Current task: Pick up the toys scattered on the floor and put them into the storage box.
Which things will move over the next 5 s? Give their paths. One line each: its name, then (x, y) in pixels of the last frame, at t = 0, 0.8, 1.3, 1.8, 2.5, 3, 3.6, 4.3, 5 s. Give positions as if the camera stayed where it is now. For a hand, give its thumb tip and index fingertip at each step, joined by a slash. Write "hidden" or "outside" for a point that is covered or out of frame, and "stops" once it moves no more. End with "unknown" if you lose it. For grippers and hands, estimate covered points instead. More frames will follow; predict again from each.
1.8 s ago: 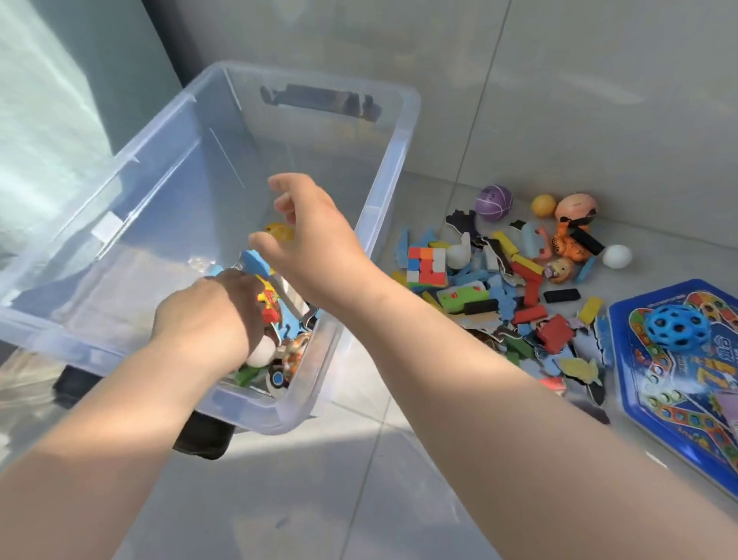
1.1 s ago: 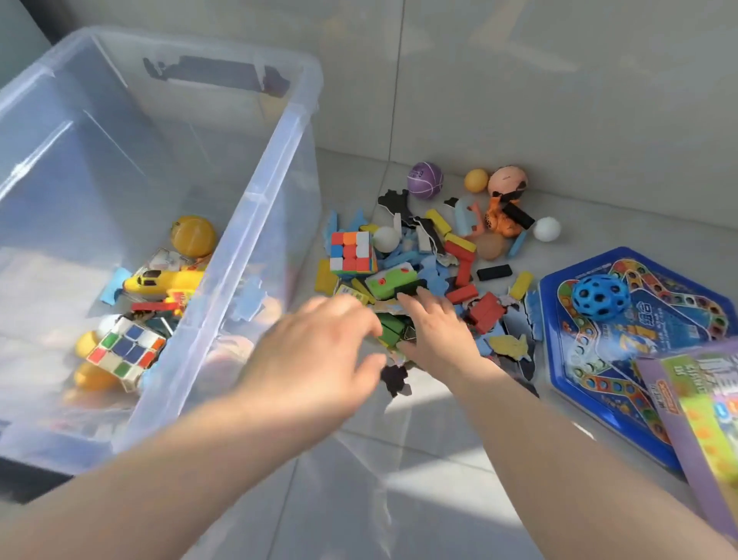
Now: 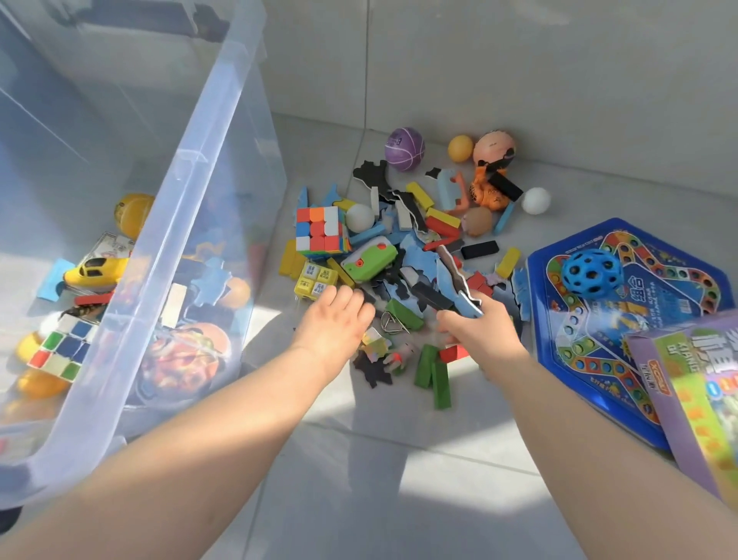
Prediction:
handful of green and yellow blocks: (363, 329) (281, 363) (28, 343) hidden hidden hidden hidden hidden hidden
bunch of blue and black puzzle pieces: (450, 286) (369, 98) (39, 228) hidden hidden hidden hidden hidden hidden
metal ring puzzle with green block: hidden hidden hidden hidden (387, 345) (393, 355) (375, 389) (359, 367) (6, 291)
handful of green and red blocks: (438, 360) (438, 360) (438, 360) (438, 360) (438, 360) (440, 355) (427, 365) (405, 360) (412, 320)
left hand: (344, 318)/(365, 294) (310, 352)/(264, 354) (19, 329)/outside outside (380, 390)/(371, 334) (387, 367)/(391, 329) (346, 378)/(353, 360) (356, 352)/(352, 372) (32, 273)/(23, 286)
right hand: (439, 316)/(435, 308) (329, 157)/(320, 148) (38, 255)/(84, 215) (45, 275)/(55, 201) (443, 365)/(485, 321) (446, 395)/(466, 355) (449, 419)/(455, 383) (399, 390)/(415, 384) (400, 328)/(411, 316)

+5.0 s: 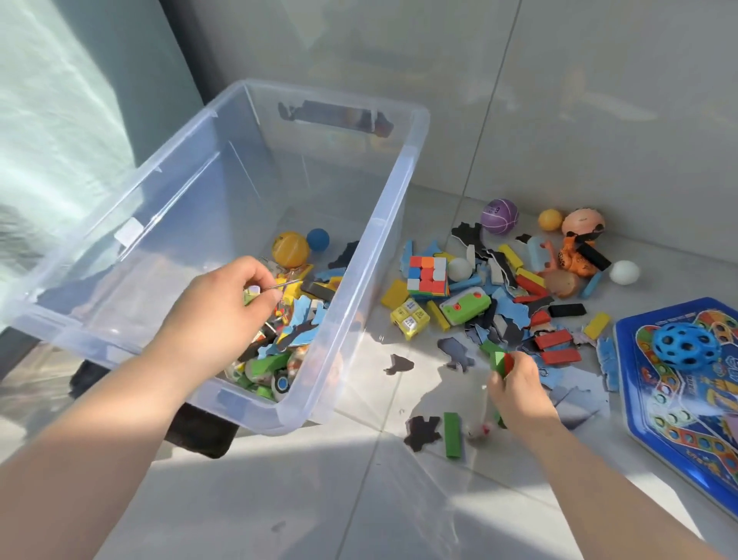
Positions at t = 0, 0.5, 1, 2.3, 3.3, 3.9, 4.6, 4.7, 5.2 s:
handful of green and red blocks: (502, 364) (428, 192) (289, 304) hidden hidden hidden hidden hidden hidden
green block with black puzzle piece: (444, 434) (444, 434) (444, 434) (447, 432) (393, 457) (413, 433) (436, 422) (463, 432) (346, 307)
bunch of dark sea animal puzzle pieces: (574, 404) hidden hidden (559, 405) (462, 434) (456, 442) (483, 437) (488, 433) (454, 462)
left hand: (277, 280)/(275, 288) (233, 282)/(240, 279) (194, 285)/(198, 301) (461, 434)/(449, 390) (392, 458)/(406, 453) (408, 425)/(421, 418) (437, 425)/(457, 399) (471, 446)/(489, 422) (362, 322)/(376, 284)
right hand: (493, 368)/(501, 360) (411, 195)/(419, 178) (268, 235)/(282, 226) (534, 415)/(577, 396) (487, 474)/(485, 452) (490, 425)/(482, 426) (508, 426)/(512, 431) (509, 422)/(512, 421) (489, 511)/(480, 464)

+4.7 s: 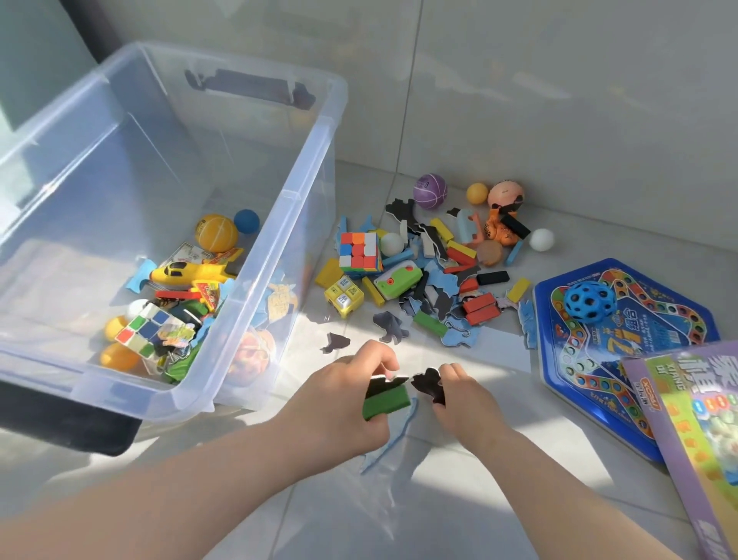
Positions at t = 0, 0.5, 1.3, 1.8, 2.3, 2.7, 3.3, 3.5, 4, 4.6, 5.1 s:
clear plastic storage box: (161, 233) (161, 233) (161, 233) (161, 233) (147, 245) (157, 243) (167, 245) stops
green block with black puzzle piece: (386, 397) (249, 281) (172, 286) hidden hidden hidden hidden hidden hidden hidden hidden
bunch of dark sea animal puzzle pieces: (421, 398) (389, 429) (404, 416) (177, 97) (217, 204) hidden hidden hidden hidden hidden hidden
green block with blue puzzle pieces: (430, 324) (430, 324) (430, 324) (430, 324) (430, 324) (430, 324) (430, 324) (430, 324) (418, 310) (458, 275) (503, 262)
left hand: (388, 409)/(400, 383) (265, 295)/(266, 251) (172, 299)/(179, 255) (153, 251)/(170, 250) (267, 299)/(265, 248) (306, 298)/(318, 260) (390, 334)/(382, 298) (373, 345)/(368, 301) (355, 334)/(359, 320) (376, 322)/(380, 296) (382, 329)/(383, 325)
right hand: (440, 386)/(441, 384) (420, 470)/(412, 428) (377, 417)/(382, 405) (155, 129)/(169, 111) (268, 135)/(253, 130) (458, 246)/(446, 230) (456, 319)/(453, 282) (454, 331)/(459, 278) (411, 315)/(419, 267) (462, 276)/(452, 258) (490, 264)/(490, 275)

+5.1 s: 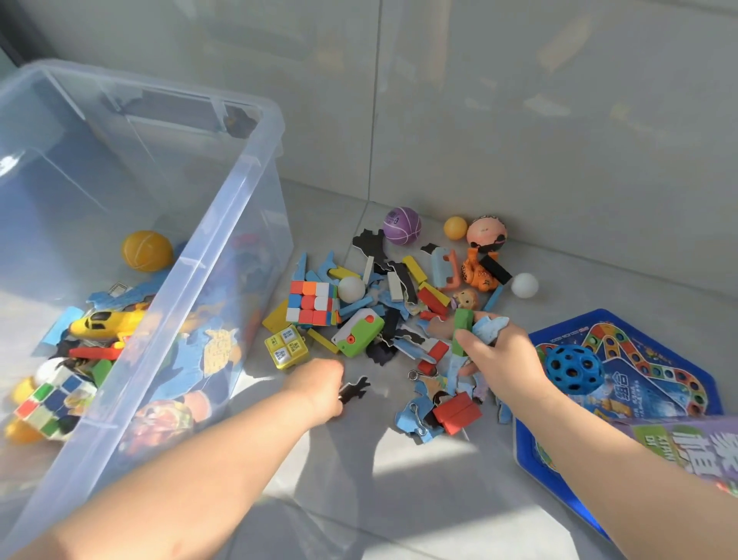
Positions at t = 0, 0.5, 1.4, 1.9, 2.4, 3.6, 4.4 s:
black animal puzzle piece: (353, 390) (110, 203) hidden hidden hidden hidden hidden
green block with blue puzzle pieces: (470, 330) (364, 175) hidden hidden hidden hidden hidden
orange, red and blue puzzle cube: (311, 304) (311, 304) (311, 304) (307, 291) (308, 292) (109, 306) hidden
bunch of puzzle pieces with red and black blocks: hidden hidden hidden (419, 354) (409, 336) (240, 114) hidden
left hand: (333, 397)/(336, 390) (138, 226)/(81, 236) (237, 332)/(265, 296) (318, 343)/(301, 293) (325, 309)/(288, 277) (122, 334)/(95, 263) (166, 264)/(181, 238)
right hand: (456, 328)/(457, 341) (354, 164)/(357, 173) (358, 364)/(361, 294) (409, 396)/(423, 328) (408, 350)/(393, 308) (224, 108)/(209, 93) (340, 289)/(330, 248)

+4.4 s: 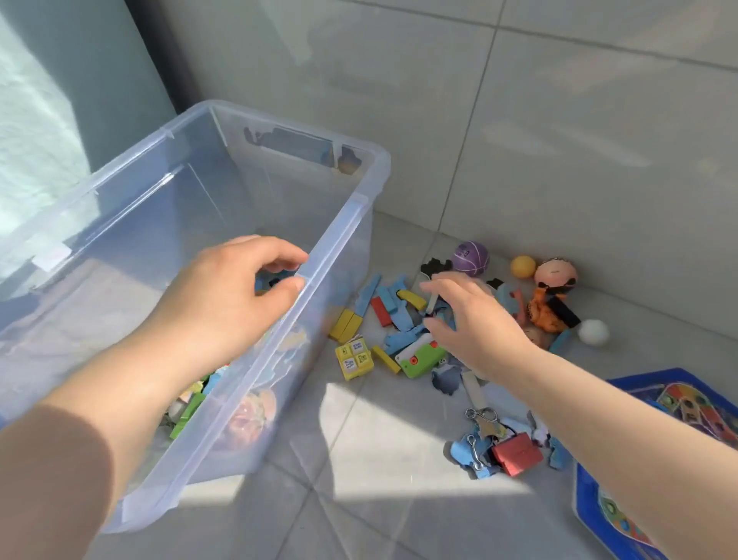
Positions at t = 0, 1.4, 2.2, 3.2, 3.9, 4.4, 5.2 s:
small yellow puzzle cube: (354, 359) (365, 362) (245, 284) hidden (257, 344) stops
bunch of red blocks, metal rings and blue pieces: (496, 454) (467, 429) (491, 366) hidden hidden hidden hidden
green and white toy phone: (421, 354) (421, 354) (421, 354) (421, 354) (425, 353) (423, 372) (404, 257)
red rectangular block: hidden hidden (524, 459) (524, 459) (529, 463) (482, 389) (472, 325)
small white ball: (420, 312) (420, 312) (420, 312) (420, 312) (420, 312) (442, 318) (477, 328)
left hand: (299, 271)/(310, 252) (370, 371)/(355, 339) (267, 300)/(247, 248) (311, 329)/(289, 305) (433, 356)/(409, 312) (423, 385)/(416, 346) (425, 272)/(416, 228)
right hand: (423, 311)/(415, 273) (472, 515)/(469, 448) (475, 371)/(463, 330) (428, 229)/(406, 207) outside/(535, 508) (477, 392)/(467, 376) (453, 331)/(457, 315)

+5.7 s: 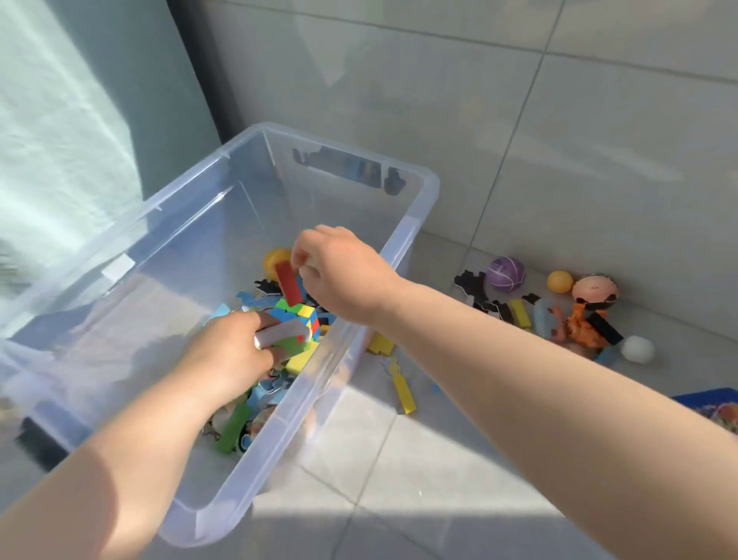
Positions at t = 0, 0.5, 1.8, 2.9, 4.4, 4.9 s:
green and white toy phone: (284, 336) hidden hidden (258, 346) (258, 346) hidden
yellow rectangular block: (404, 394) (404, 394) (388, 398) (404, 420) (423, 297) hidden
small black and blue puzzle pieces: (482, 397) (482, 397) (482, 397) (474, 404) (485, 280) hidden
left hand: (278, 338)/(282, 311) (422, 297)/(430, 293) (391, 398)/(387, 386) (396, 416)/(392, 390) (449, 307)/(437, 297) (331, 294)/(334, 297)
right hand: (310, 258)/(295, 253) (520, 381)/(496, 328) (519, 416)/(490, 383) (499, 412)/(482, 397) (462, 277)/(470, 279) (331, 244)/(329, 178)

